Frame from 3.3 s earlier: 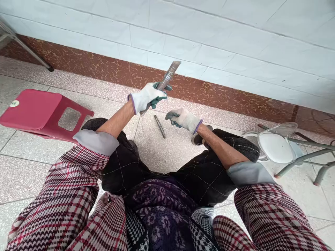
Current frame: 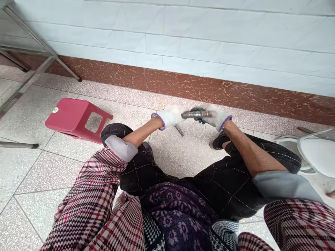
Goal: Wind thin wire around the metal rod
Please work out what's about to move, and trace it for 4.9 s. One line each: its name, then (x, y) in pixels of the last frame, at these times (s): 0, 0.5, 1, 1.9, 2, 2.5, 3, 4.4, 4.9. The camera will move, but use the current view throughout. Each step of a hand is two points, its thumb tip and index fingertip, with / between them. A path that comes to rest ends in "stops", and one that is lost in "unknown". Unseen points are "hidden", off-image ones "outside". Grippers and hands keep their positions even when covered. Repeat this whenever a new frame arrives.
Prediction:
thick wire-wrapped metal rod: (187, 114) (172, 113) (173, 105) (174, 81) (180, 76) (179, 82) (181, 91) (198, 81) (211, 94)
left hand: (181, 122)/(183, 122) (167, 116)/(168, 115) unknown
right hand: (193, 116)/(189, 117) (185, 123)/(183, 125) (196, 113)/(192, 114) (195, 121)/(189, 121) (196, 121)/(191, 120) (203, 102)/(199, 104) (211, 102)/(205, 102) (198, 97)/(194, 92) (215, 83)/(204, 90)

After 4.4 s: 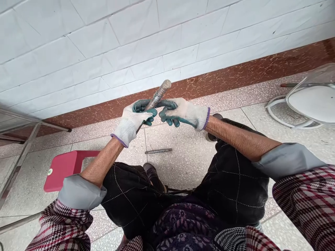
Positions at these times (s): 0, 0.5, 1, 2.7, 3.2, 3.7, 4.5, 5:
thick wire-wrapped metal rod: (152, 103) (164, 112) (148, 102) (153, 112) (164, 128) (164, 115) (169, 129) (144, 114)
left hand: (157, 113)/(153, 103) (166, 118)/(165, 122) (150, 109)/(153, 115) (152, 119)/(150, 117) (156, 129)/(159, 129) (162, 123)/(161, 121) (161, 132)/(163, 132) (145, 118)/(144, 117)
right hand: (158, 117)/(154, 112) (158, 106)/(159, 109) (166, 116)/(163, 118) (167, 127)/(167, 129) (172, 112)/(172, 114) (169, 121)/(169, 122) (176, 113)/(174, 114) (162, 139)/(159, 139)

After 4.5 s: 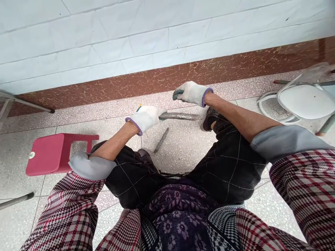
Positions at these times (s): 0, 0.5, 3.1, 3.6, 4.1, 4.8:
thick wire-wrapped metal rod: (167, 115) (141, 96) (153, 117) (149, 94) (147, 95) (144, 97)
left hand: (159, 118)/(160, 118) (142, 101)/(140, 101) (146, 118)/(148, 120) (146, 101)/(145, 99) unknown
right hand: (176, 98)/(173, 100) (161, 124)/(158, 124) (173, 84)/(168, 87) (159, 124)/(157, 121) (174, 92)/(170, 97) (159, 124)/(158, 127)

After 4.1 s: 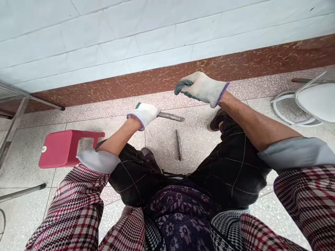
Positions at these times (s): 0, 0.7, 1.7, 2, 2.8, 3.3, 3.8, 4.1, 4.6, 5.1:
thick wire-wrapped metal rod: (151, 94) (149, 96) (156, 95) (139, 97) (166, 107) (148, 104) (166, 111) (157, 99) (152, 106) (162, 102)
right hand: (179, 91)/(174, 96) (163, 123)/(162, 127) (164, 118)/(161, 119) (161, 120)/(157, 122) unknown

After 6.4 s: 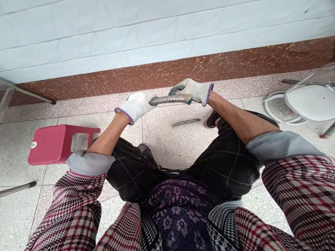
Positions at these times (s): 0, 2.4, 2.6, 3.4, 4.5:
thick wire-wrapped metal rod: (160, 100) (142, 94) (149, 105) (150, 99) (149, 85)
left hand: (155, 103)/(153, 103) (140, 97)/(140, 98) (144, 107)/(145, 108) (148, 102)/(148, 103) (150, 94)/(150, 94)
right hand: (170, 96)/(169, 99) (168, 115)/(166, 116) (171, 101)/(167, 103) (164, 115)/(162, 115) (160, 111)/(158, 113)

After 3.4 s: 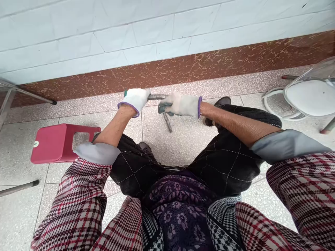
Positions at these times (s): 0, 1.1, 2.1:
thick wire-wrapped metal rod: (149, 97) (148, 82) (155, 86)
left hand: (147, 99)/(147, 101) (149, 91)/(149, 92) (153, 95)/(153, 96)

